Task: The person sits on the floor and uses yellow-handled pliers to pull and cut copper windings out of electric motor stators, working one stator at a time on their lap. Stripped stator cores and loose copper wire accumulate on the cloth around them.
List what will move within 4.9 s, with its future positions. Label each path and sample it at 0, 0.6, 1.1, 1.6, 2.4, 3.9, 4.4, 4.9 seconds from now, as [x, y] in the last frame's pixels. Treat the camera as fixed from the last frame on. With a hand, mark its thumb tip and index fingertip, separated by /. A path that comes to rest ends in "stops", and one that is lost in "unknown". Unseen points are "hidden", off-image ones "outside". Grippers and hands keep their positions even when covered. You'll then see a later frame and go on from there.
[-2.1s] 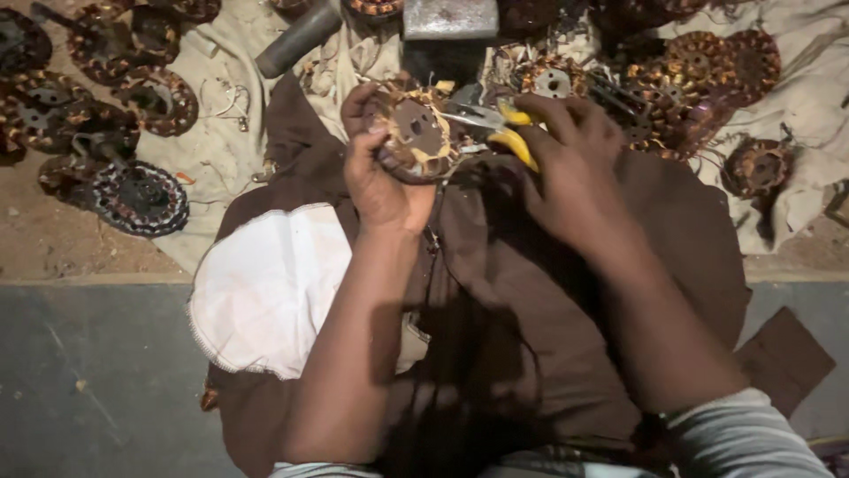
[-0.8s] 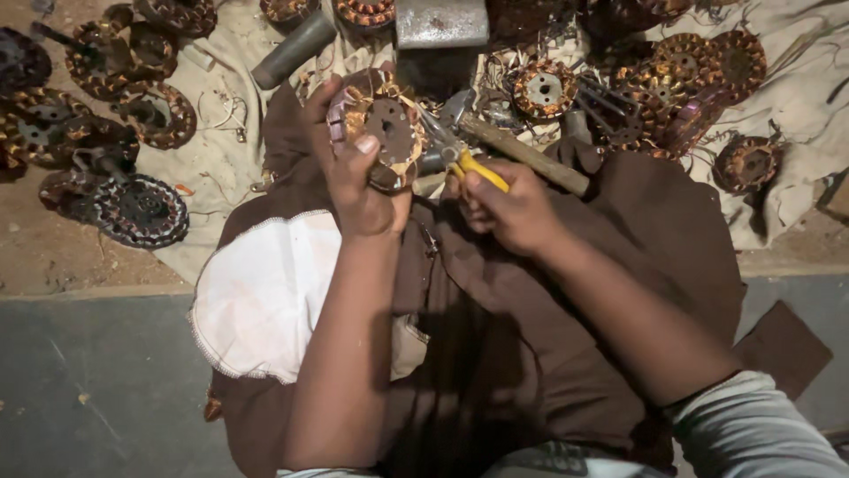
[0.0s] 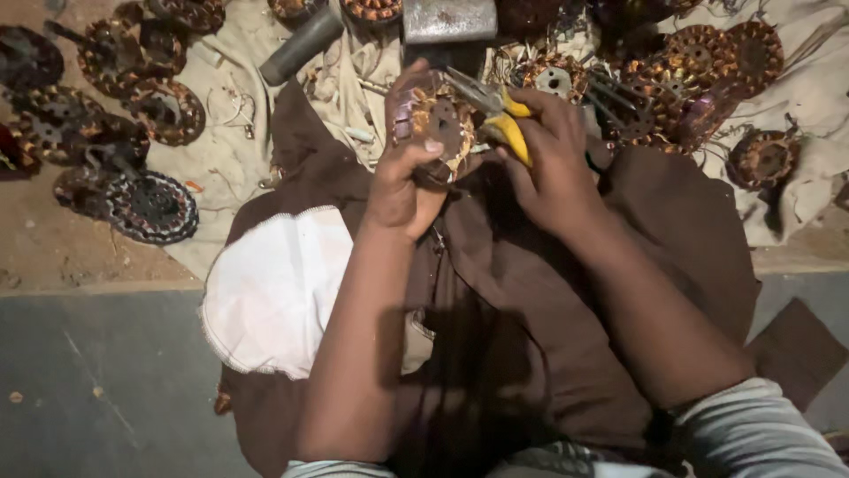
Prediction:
round stator with copper windings and purple insulation: [434, 127] [412, 136] [420, 130] [418, 132] [420, 137] [466, 209] [440, 149] [436, 145]
yellow-handled pliers: [496, 112] [478, 123] [487, 127] [491, 121] [485, 143] [493, 276] [501, 153] [484, 137]
left hand: [431, 151]/[419, 58] [392, 116]/[378, 83] [396, 126]/[407, 70] [401, 129]/[401, 58] [399, 128]/[414, 63] [393, 207]/[480, 142] [419, 148]/[449, 72] [427, 142]/[429, 74]
right hand: [505, 154]/[506, 123] [491, 162]/[494, 130] [493, 144]/[489, 164] [499, 160]/[500, 129] [494, 179]/[492, 171] [500, 269]/[480, 316] [513, 199]/[480, 188] [487, 174]/[502, 145]

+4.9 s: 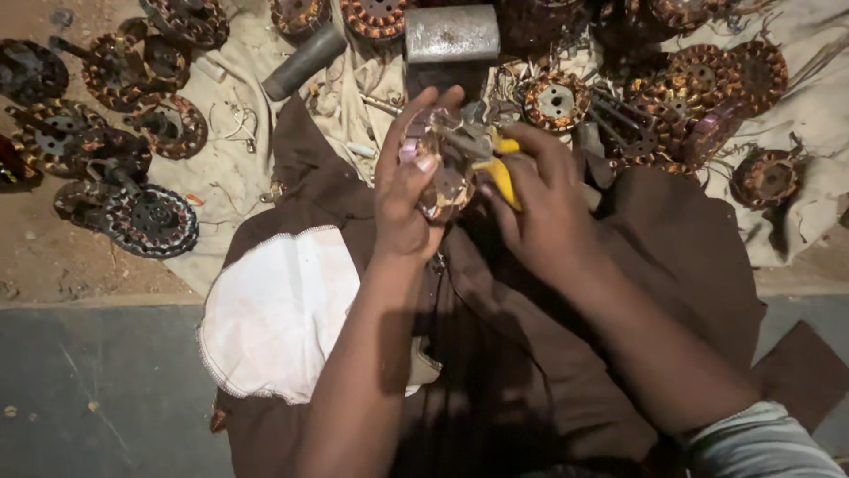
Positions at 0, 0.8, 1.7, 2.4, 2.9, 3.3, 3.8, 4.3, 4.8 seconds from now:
round stator with copper windings and purple insulation: [439, 163] [455, 181] [420, 154] [421, 161] [405, 142] [386, 138] [384, 139] [390, 138] [378, 139]
yellow-handled pliers: [487, 155] [504, 292] [525, 138] [480, 175] [511, 125] [482, 158] [464, 166] [454, 168] [462, 166]
left hand: [430, 161]/[432, 92] [405, 177]/[467, 112] [380, 159]/[403, 72] [385, 174]/[414, 74] [366, 144]/[376, 70] [364, 145]/[355, 72] [400, 153]/[356, 82] [409, 154]/[369, 87] [380, 151]/[345, 79]
right hand: [490, 191]/[505, 164] [505, 303]/[469, 350] [536, 184]/[498, 153] [506, 186]/[482, 209] [502, 165]/[498, 144] [497, 198]/[497, 163] [478, 207]/[489, 175] [460, 208]/[479, 186] [474, 204]/[481, 175]

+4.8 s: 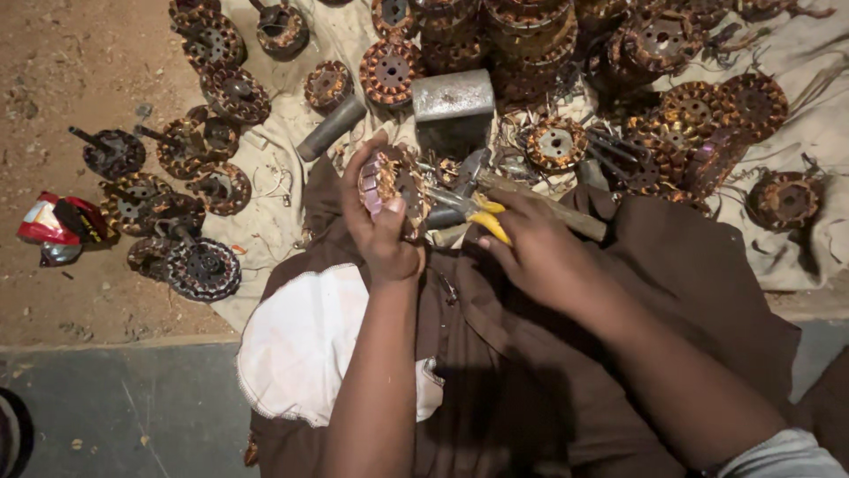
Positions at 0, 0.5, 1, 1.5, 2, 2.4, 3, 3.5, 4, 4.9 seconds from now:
round stator with copper windings and purple insulation: [394, 191] [384, 193] [401, 198] [469, 199] [484, 227] [423, 199] [429, 197] [425, 193] [435, 197] [428, 193]
yellow-handled pliers: [472, 210] [467, 216] [472, 210] [516, 166] [524, 167] [484, 190] [491, 180] [485, 188] [494, 176] [482, 189]
left hand: [395, 202]/[365, 145] [361, 206]/[349, 145] [358, 208]/[360, 155] [441, 208]/[452, 152] [438, 183]/[482, 182] [355, 185]/[407, 148] [417, 192]/[397, 145] [420, 193]/[400, 140] [415, 199]/[408, 142] [413, 196]/[399, 139]
right hand: [485, 244]/[490, 217] [468, 241]/[473, 233] [482, 227]/[461, 244] [493, 209]/[490, 190] [507, 204]/[524, 194] [509, 219]/[505, 191] [511, 214]/[511, 180] [490, 213]/[500, 195] [511, 217]/[512, 181] [483, 214]/[490, 201]

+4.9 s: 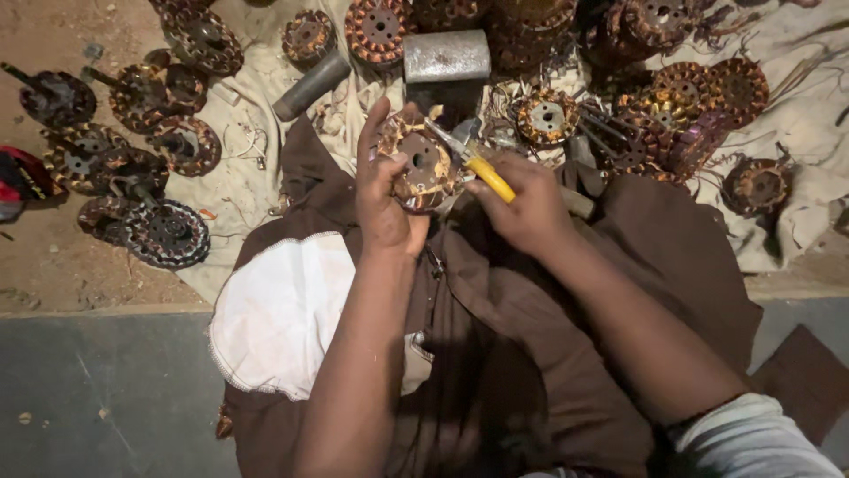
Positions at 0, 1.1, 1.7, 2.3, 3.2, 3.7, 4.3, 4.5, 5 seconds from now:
round stator with copper windings and purple insulation: [415, 161] [424, 170] [422, 172] [421, 168] [440, 192] [420, 167] [427, 168] [423, 169] [419, 168]
yellow-handled pliers: [471, 159] [484, 174] [490, 166] [475, 171] [475, 244] [473, 174] [602, 98] [496, 151] [466, 168]
left hand: [400, 162]/[385, 100] [406, 173]/[407, 103] [404, 171]/[406, 102] [407, 169]/[405, 103] [394, 199]/[435, 128] [397, 162]/[405, 104] [407, 164]/[410, 108] [392, 153]/[405, 108] [382, 151]/[396, 108]
right hand: [471, 185]/[478, 172] [495, 203]/[491, 194] [496, 195]/[497, 177] [477, 198]/[482, 181] [499, 243]/[517, 291] [471, 202]/[478, 200] [571, 133]/[541, 133] [497, 186]/[500, 167] [485, 206]/[485, 170]

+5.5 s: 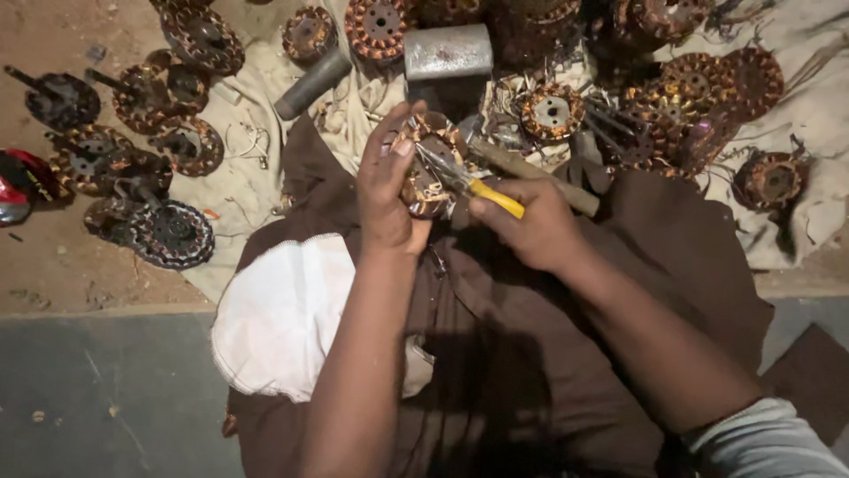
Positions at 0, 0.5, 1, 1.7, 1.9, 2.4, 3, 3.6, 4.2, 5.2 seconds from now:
round stator with copper windings and purple insulation: [430, 165] [395, 151] [412, 163] [418, 164] [419, 165] [396, 159] [416, 164] [419, 163] [419, 164] [409, 162]
yellow-handled pliers: [470, 185] [547, 114] [467, 210] [470, 205] [468, 208] [515, 251] [498, 157] [465, 165] [459, 206] [470, 184]
left hand: [407, 146]/[405, 107] [347, 146]/[362, 108] [355, 143]/[388, 106] [388, 150]/[390, 105] [394, 151]/[397, 104] [365, 150]/[366, 106] [380, 149]/[386, 108] [393, 142]/[390, 112] [385, 142]/[388, 110] [381, 143]/[375, 111]
right hand: [472, 209]/[476, 209] [526, 162]/[508, 158] [493, 233]/[481, 236] [494, 231]/[481, 227] [490, 233]/[481, 232] [517, 263]/[494, 257] [493, 193]/[494, 179] [481, 206]/[479, 171] [458, 231]/[459, 233] [484, 221]/[479, 198]

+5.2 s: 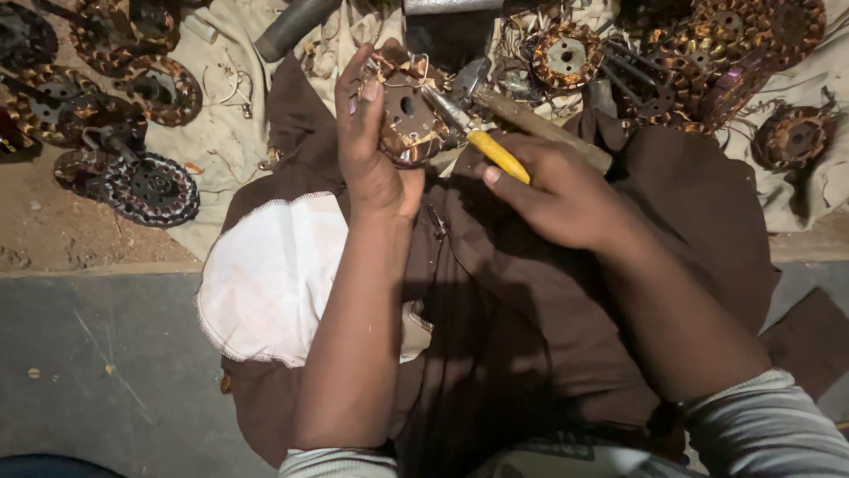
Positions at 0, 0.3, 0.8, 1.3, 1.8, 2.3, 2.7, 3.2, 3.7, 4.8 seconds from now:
round stator with copper windings and purple insulation: [406, 108] [408, 109] [412, 110] [412, 108] [408, 109] [410, 113] [412, 110] [423, 107] [432, 101] [424, 106]
yellow-handled pliers: [474, 134] [478, 134] [463, 127] [453, 129] [472, 133] [466, 133] [460, 129] [472, 137] [485, 130] [481, 102]
left hand: [374, 84]/[368, 46] [398, 88]/[379, 43] [389, 87]/[378, 45] [384, 83]/[382, 44] [384, 84]/[377, 46] [386, 88]/[381, 50] [392, 88]/[382, 47] [371, 92]/[400, 46] [409, 88]/[384, 41] [376, 77]/[383, 75]
right hand: [488, 176]/[483, 150] [494, 176]/[487, 145] [468, 169]/[472, 138] [462, 165]/[479, 143] [482, 170]/[477, 152] [472, 173]/[475, 146] [465, 168]/[473, 147] [470, 163]/[468, 163] [483, 159]/[476, 162] [507, 141]/[515, 111]

